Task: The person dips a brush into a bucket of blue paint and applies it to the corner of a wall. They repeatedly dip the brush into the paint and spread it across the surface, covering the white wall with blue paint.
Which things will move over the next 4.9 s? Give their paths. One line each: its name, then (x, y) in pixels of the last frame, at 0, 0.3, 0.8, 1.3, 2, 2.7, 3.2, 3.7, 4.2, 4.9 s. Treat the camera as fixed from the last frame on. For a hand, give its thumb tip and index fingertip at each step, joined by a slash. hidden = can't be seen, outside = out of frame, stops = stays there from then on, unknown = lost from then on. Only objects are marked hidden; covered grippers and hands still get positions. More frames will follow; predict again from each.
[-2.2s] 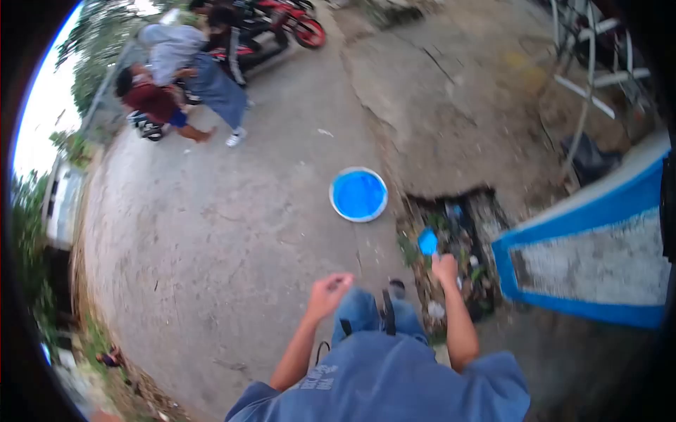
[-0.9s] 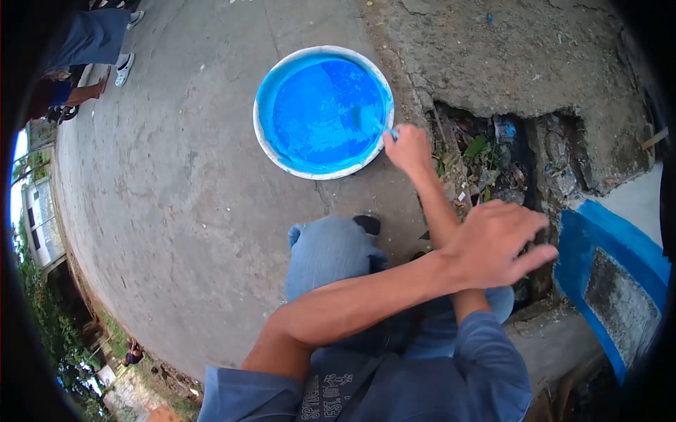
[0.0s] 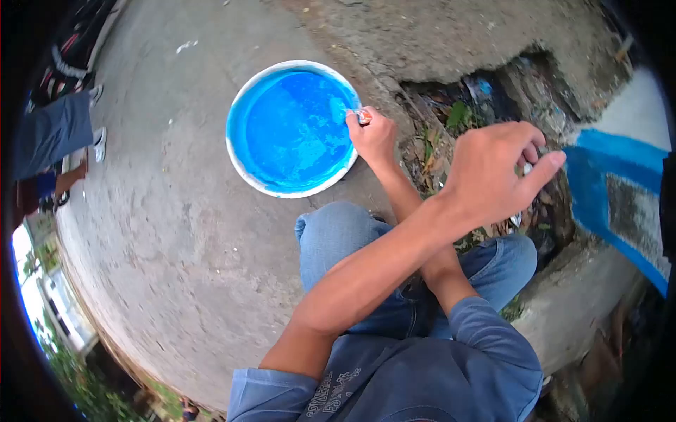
blue paint-covered brush: (352, 116) (337, 121) (332, 118) (333, 127) (352, 120) (492, 74) (648, 243) (608, 282) (606, 279) hidden
left hand: (555, 161)/(536, 151) (554, 166)/(535, 154) (551, 156)/(531, 146) (558, 165)/(536, 157) (561, 166)/(542, 157) (547, 130)/(549, 125) (561, 136)/(559, 138) (604, 183)/(593, 179) (630, 270)/(632, 261) (640, 98)/(625, 102)
right hand: (350, 112)/(360, 119) (335, 119)/(347, 122) (338, 110)/(354, 117) (337, 120)/(353, 123) (375, 114)/(374, 122) (522, 90)/(516, 100) (644, 270)/(640, 269) (599, 300)/(596, 298) (596, 300)/(594, 295) unknown

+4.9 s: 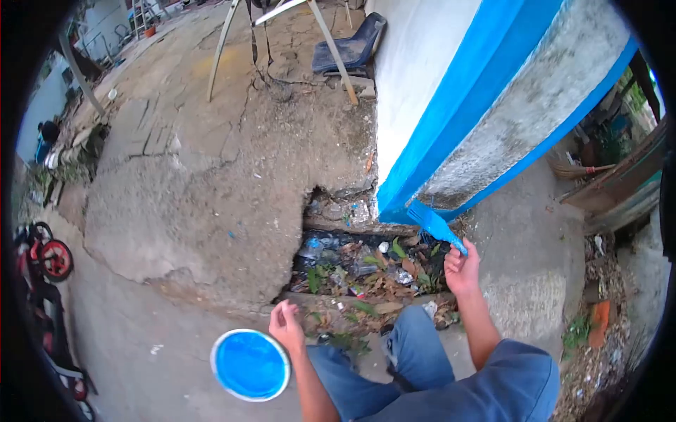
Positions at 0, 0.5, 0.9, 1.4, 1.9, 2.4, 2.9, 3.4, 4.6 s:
blue paint-covered brush: (438, 227) (421, 15) (370, 9) outside hidden outside hidden hidden hidden
left hand: (283, 305)/(288, 302) (72, 270)/(93, 277) (180, 78)/(190, 91) (243, 8)/(245, 18) outside outside stops
right hand: (465, 238)/(457, 246) (513, 49)/(498, 54) (407, 25)/(395, 27) outside unknown

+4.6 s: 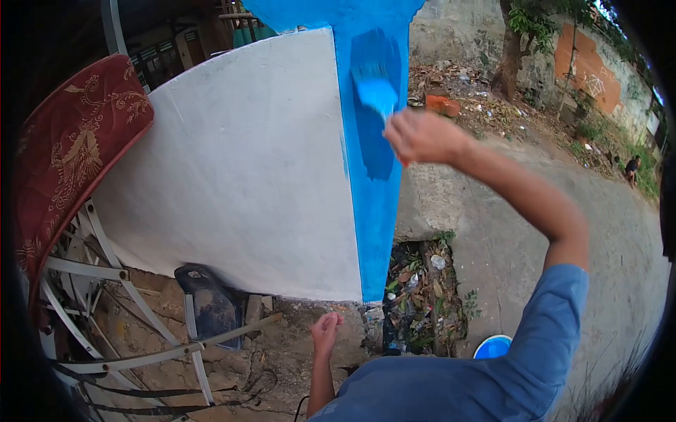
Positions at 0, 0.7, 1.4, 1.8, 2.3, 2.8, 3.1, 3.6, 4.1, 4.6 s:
blue paint-covered brush: (383, 105) (374, 143) (370, 151) (369, 199) (371, 86) (372, 131) (368, 137) (348, 49) (356, 45) (383, 177)
right hand: (398, 152)/(398, 127) (381, 160)/(393, 152) (383, 180)/(387, 171) (380, 220)/(384, 211) (377, 110)/(389, 103) (390, 171)/(394, 156) (380, 154)/(389, 145) (359, 63)/(373, 54) (368, 71)/(376, 63) (400, 201)/(405, 188)

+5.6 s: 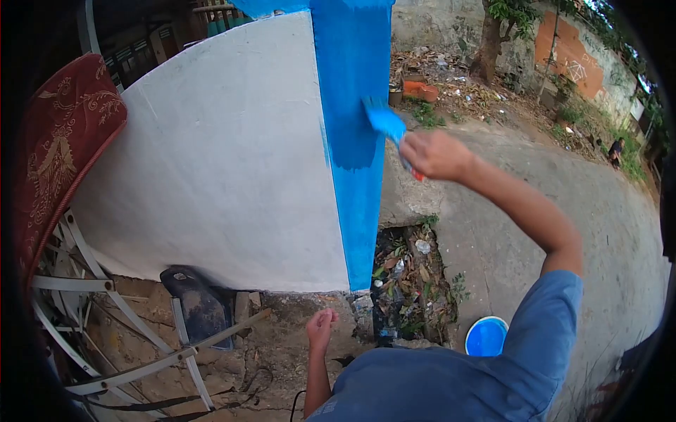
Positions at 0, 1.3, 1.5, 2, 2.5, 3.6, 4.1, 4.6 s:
blue paint-covered brush: (392, 128) (396, 133) (387, 78) (368, 42) (371, 198) (364, 224) (348, 143) (351, 211)
left hand: (328, 312)/(333, 311) (361, 284)/(363, 283) (362, 280)/(365, 280) (321, 282)/(326, 282) (317, 303)/(322, 303) (317, 305)/(321, 306) (314, 303)/(318, 303) (309, 307)/(312, 306)
right hand: (410, 160)/(411, 149) (413, 158)/(418, 142) (400, 98)/(409, 85) (382, 78)/(392, 66) (386, 224)/(386, 214) (373, 251)/(374, 241) (361, 175)/(367, 165) (361, 240)/(361, 230)

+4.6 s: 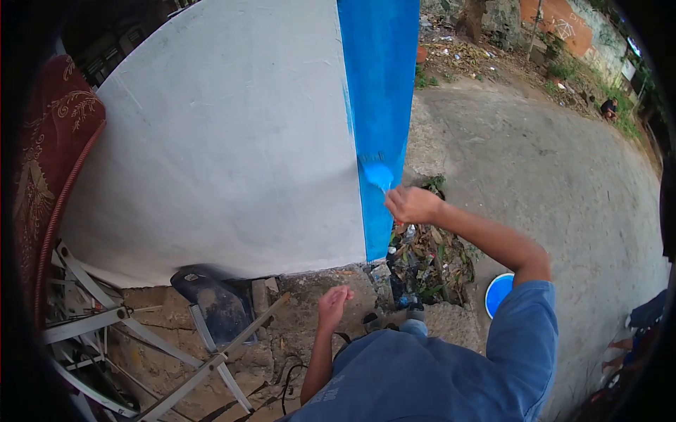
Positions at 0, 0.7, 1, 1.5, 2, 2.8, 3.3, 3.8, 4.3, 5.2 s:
blue paint-covered brush: (381, 180) (383, 111) (376, 125) (380, 195) (383, 144) (376, 193) (379, 182) (420, 191) (412, 240) (412, 150)
left hand: (345, 290)/(348, 289) (347, 286)/(351, 285) (348, 287)/(352, 286) (347, 293)/(351, 292) (346, 293)/(350, 292) (342, 303)/(345, 302) (340, 302)/(345, 302) (353, 294)/(357, 294) (375, 275)/(377, 277) (353, 251)/(356, 251)
right hand: (396, 212)/(395, 200) (396, 143)/(409, 134) (393, 161)/(400, 152) (391, 220)/(394, 210) (390, 167)/(399, 159) (389, 222)/(386, 211) (388, 208)/(392, 199) (440, 189)/(432, 196) (414, 259)/(417, 252) (418, 174)/(410, 169)

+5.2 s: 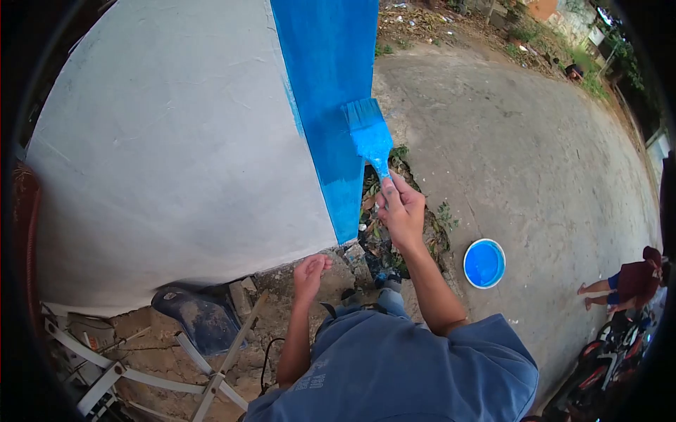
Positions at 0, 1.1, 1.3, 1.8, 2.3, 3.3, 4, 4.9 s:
blue paint-covered brush: (376, 151) (370, 152) (367, 163) (363, 208) (371, 152) (356, 192) (345, 213) (343, 181)
left hand: (323, 259)/(327, 258) (328, 268)/(331, 267) (324, 271)/(328, 269) (322, 274)/(326, 273) (324, 270)/(328, 269) (324, 273)/(329, 272) (313, 280)/(317, 278) (316, 276)/(320, 275)
right hand: (386, 180)/(376, 173) (380, 187)/(372, 179) (373, 187)/(367, 183) (369, 219)/(364, 225) (381, 183)/(373, 171) (360, 204)/(356, 210) (349, 227)/(354, 223) (353, 207)/(350, 198)

